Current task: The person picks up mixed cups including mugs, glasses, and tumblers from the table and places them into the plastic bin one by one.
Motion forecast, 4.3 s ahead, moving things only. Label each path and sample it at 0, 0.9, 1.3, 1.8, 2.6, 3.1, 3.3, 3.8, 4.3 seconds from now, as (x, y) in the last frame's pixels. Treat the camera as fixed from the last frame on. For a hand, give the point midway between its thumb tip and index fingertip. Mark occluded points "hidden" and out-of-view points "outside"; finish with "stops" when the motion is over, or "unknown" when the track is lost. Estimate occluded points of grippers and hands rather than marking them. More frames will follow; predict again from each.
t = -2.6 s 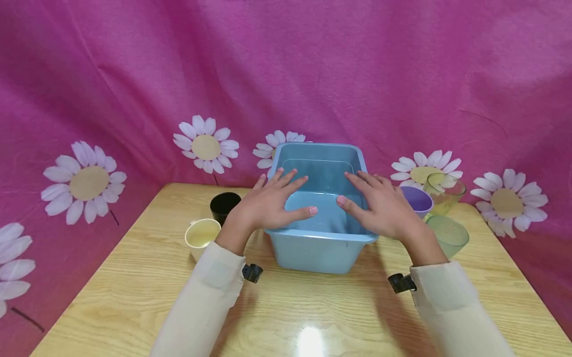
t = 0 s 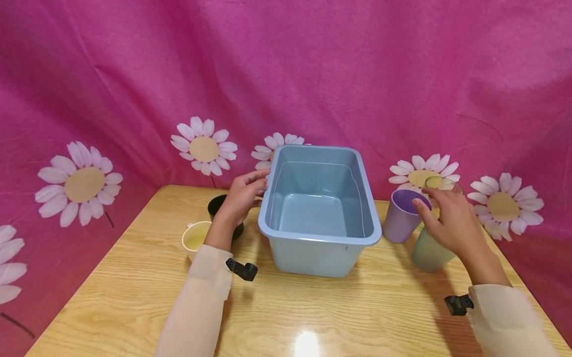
translucent teal tumbler: (433, 251) (433, 251) (433, 251) (429, 246) (438, 243) (449, 231) (453, 220) (449, 195) (434, 177)
right hand: (415, 195) (421, 213) (423, 222) (426, 229) (433, 226) (442, 215) (443, 206) (438, 180) (425, 164)

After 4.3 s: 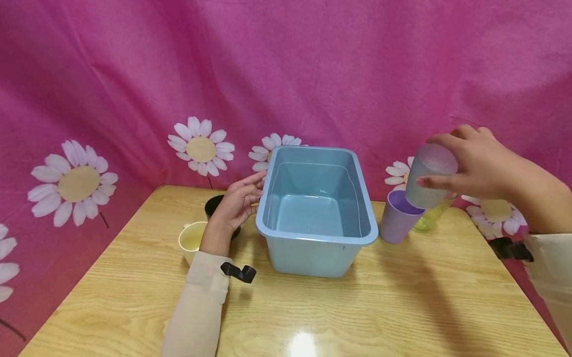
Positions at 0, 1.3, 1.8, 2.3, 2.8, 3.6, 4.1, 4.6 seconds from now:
translucent teal tumbler: (431, 176) (373, 169) (356, 180) (346, 193) (339, 203) (331, 213) (330, 219) (330, 222)
right hand: (421, 165) (364, 160) (348, 174) (338, 184) (330, 196) (323, 208) (324, 217) (327, 221)

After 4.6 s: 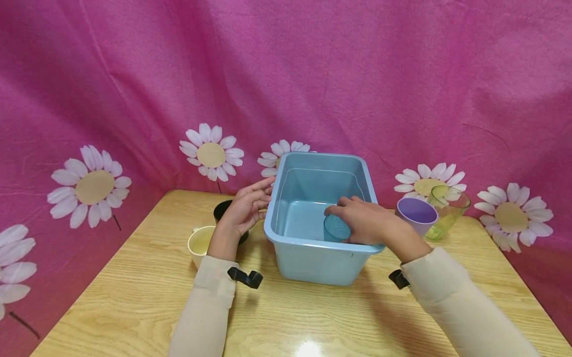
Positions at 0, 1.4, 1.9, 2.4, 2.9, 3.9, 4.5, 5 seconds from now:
right hand: (335, 227) (334, 230) (332, 221) (343, 206) (367, 196) (398, 199) (403, 205) (405, 208)

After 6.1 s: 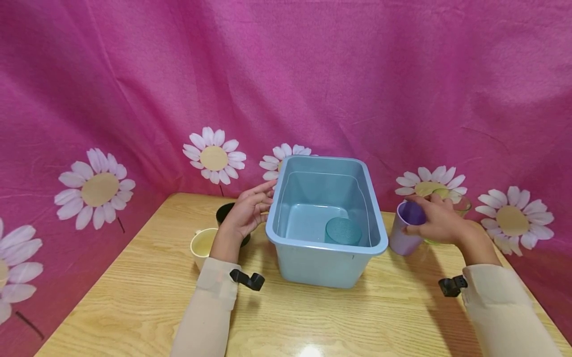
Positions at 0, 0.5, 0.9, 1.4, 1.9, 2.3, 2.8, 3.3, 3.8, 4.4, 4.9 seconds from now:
purple plastic cup: (409, 227) (410, 224) (411, 213) (413, 200) (415, 182) (412, 167) (396, 159) (373, 160) (358, 171) (351, 188) (346, 196)
right hand: (401, 213) (402, 209) (404, 199) (406, 186) (407, 169) (403, 155) (389, 146) (365, 149) (352, 161) (346, 176) (341, 186)

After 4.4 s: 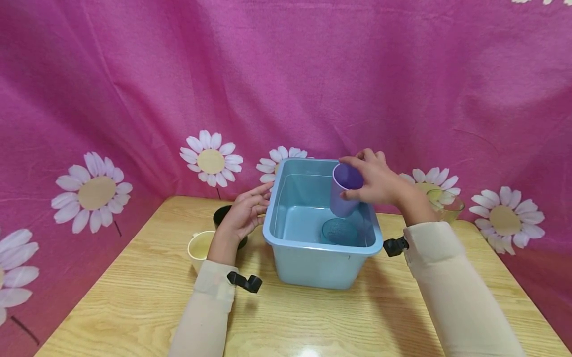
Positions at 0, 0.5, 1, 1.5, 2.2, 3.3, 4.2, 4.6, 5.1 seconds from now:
purple plastic cup: (346, 189) (341, 197) (338, 202) (338, 205) (337, 211) stops
right hand: (342, 177) (336, 187) (333, 193) (332, 197) (333, 205) (333, 210) (332, 205) (335, 199) (348, 192)

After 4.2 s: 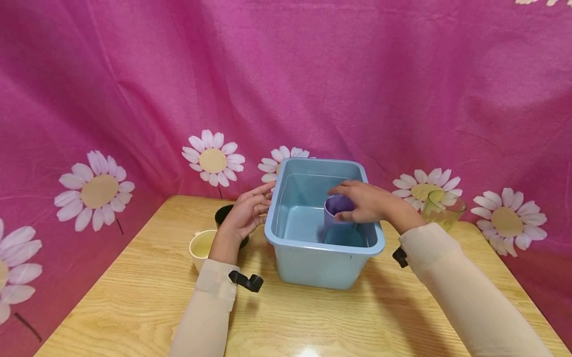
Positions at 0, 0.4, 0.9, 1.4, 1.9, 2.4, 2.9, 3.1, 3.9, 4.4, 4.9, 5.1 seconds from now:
right hand: (334, 205) (337, 200) (350, 192) (371, 186) (394, 190) (417, 190) (428, 193) (430, 196) (432, 199) stops

